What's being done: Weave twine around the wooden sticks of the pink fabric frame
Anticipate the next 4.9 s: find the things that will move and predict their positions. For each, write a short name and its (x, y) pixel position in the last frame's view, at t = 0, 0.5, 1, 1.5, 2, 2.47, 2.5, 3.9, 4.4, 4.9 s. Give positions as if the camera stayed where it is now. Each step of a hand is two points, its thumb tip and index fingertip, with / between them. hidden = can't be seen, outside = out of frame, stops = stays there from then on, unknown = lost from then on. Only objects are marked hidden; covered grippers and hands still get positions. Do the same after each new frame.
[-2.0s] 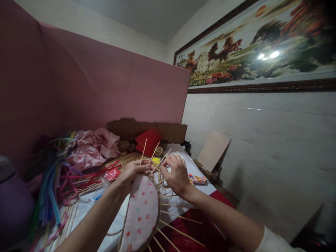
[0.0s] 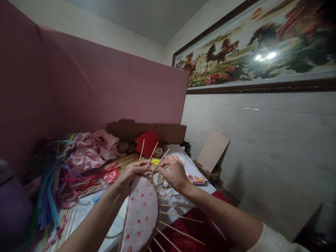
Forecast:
pink dotted fabric frame with wooden sticks: (142, 211) (141, 212) (141, 211) (141, 212) (141, 212) (141, 212) (141, 212) (135, 219) (134, 218) (133, 217)
left hand: (152, 168)/(153, 164) (151, 167)/(152, 164) (152, 169)/(154, 165) (152, 169)/(154, 164) (152, 168)/(154, 164) (151, 168)/(153, 164) (151, 168)/(153, 164) (149, 172)/(144, 177) (149, 169)/(143, 175) (145, 166)/(143, 171)
right hand: (159, 167)/(159, 171) (159, 166)/(159, 171) (159, 167)/(159, 171) (159, 167)/(159, 171) (160, 167)/(159, 171) (159, 167)/(158, 171) (159, 167)/(158, 171) (154, 172)/(152, 175) (172, 166)/(171, 169) (169, 171)/(165, 174)

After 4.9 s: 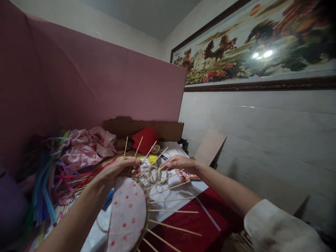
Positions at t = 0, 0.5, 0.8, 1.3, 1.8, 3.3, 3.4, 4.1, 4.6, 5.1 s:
strand of jute twine: (159, 176) (163, 172) (164, 169) (166, 169) (166, 178) (164, 183) (166, 181) (174, 179) (160, 174) (158, 178)
right hand: (166, 167)/(162, 170) (170, 165)/(171, 169) (173, 157)/(174, 159) (177, 162)/(178, 162) (177, 171)/(173, 173) (172, 186)/(173, 190) (178, 184)/(178, 189) (201, 158)/(200, 154) (166, 174)/(164, 174) (164, 177)/(162, 179)

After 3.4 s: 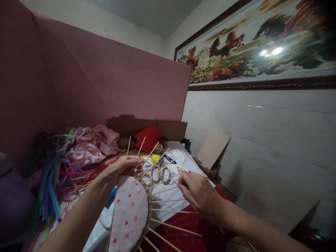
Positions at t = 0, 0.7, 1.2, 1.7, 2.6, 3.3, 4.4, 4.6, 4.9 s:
floral-patterned hot glue gun: (183, 171) (183, 171) (183, 171) (183, 171) (183, 171) hidden (187, 174) (187, 174) (190, 170)
strand of jute twine: (169, 181) (177, 179) (163, 173) (160, 177) (160, 177) (164, 170) (175, 182) stops
left hand: (146, 162)/(145, 163) (146, 162)/(144, 165) (146, 162)/(145, 166) (144, 157)/(146, 161) (139, 148)/(145, 160) (141, 150)/(145, 160) stops
right hand: (181, 184)/(181, 189) (205, 158)/(203, 154) (169, 174)/(166, 174) (166, 177)/(164, 179) (166, 177)/(164, 180) (171, 166)/(173, 166) (194, 179)/(188, 172) (195, 178)/(189, 171) (198, 175)/(191, 170)

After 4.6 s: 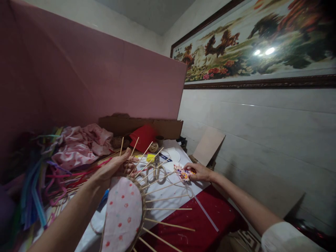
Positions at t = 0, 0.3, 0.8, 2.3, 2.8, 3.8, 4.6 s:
floral-patterned hot glue gun: (183, 173) (185, 169) (186, 169) (187, 163) (172, 171) stops
left hand: (132, 150)/(138, 160) (134, 151)/(138, 160) (135, 153)/(139, 161) (137, 156)/(141, 163) stops
right hand: (191, 177)/(184, 170) (193, 174)/(186, 169) (193, 174)/(187, 169) (185, 171)/(191, 179) (167, 180)/(181, 186) (167, 180)/(182, 186) (167, 180)/(184, 184)

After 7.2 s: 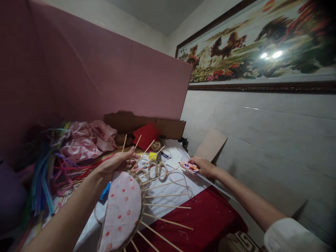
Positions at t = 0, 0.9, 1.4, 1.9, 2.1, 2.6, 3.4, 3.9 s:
strand of jute twine: (171, 181) (159, 176) (159, 170) (159, 175) stops
right hand: (196, 170)/(188, 165) (163, 175)/(164, 173) (163, 170)/(164, 173) (164, 174)/(164, 180) stops

